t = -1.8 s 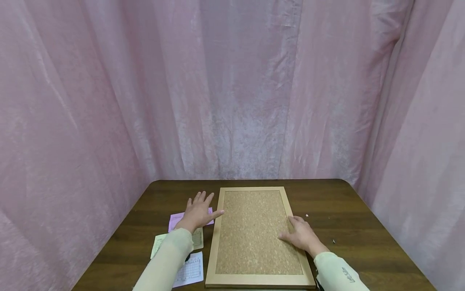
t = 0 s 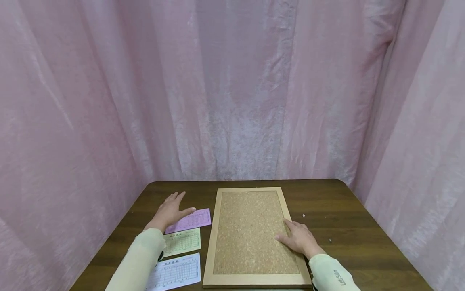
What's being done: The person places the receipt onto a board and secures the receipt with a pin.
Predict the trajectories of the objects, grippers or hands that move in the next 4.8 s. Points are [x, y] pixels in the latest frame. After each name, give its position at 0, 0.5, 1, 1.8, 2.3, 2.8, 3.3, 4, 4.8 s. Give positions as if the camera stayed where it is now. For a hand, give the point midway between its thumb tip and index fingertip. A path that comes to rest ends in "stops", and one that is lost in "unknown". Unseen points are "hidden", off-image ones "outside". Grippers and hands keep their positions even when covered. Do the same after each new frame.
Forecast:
left hand: [188, 200] [180, 200] [171, 204] [169, 212] [169, 213] [169, 216] stops

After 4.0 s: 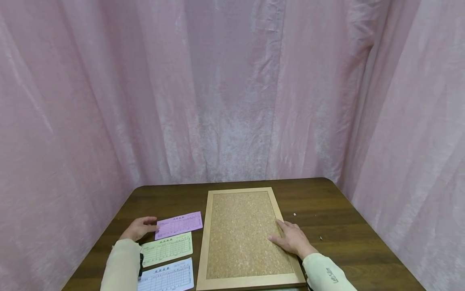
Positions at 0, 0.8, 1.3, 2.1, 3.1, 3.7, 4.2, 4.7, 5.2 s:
pink receipt: [179, 225] [179, 224] [179, 224] [179, 224] [178, 223] [177, 219] [175, 212] [176, 205] [180, 198]
left hand: [157, 223] [156, 222] [157, 223] [157, 223] [155, 225] [153, 216] [152, 208] [156, 200] [165, 192]

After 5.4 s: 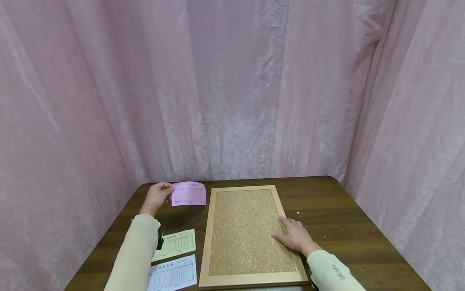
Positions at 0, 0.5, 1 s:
pink receipt: [189, 193] [199, 192] [213, 191]
left hand: [172, 188] [182, 185] [196, 185]
right hand: [274, 224] [274, 220] [267, 207]

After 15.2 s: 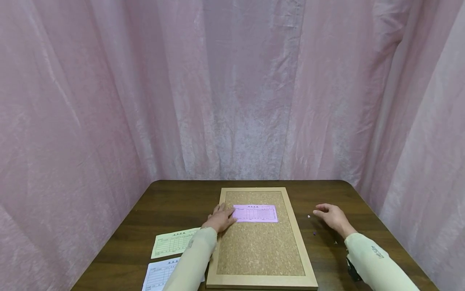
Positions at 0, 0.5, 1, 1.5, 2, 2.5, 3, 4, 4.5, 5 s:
small white pin: [309, 216] [309, 216] [309, 216] [309, 216] [308, 216] [309, 216] [308, 216] [310, 206] stops

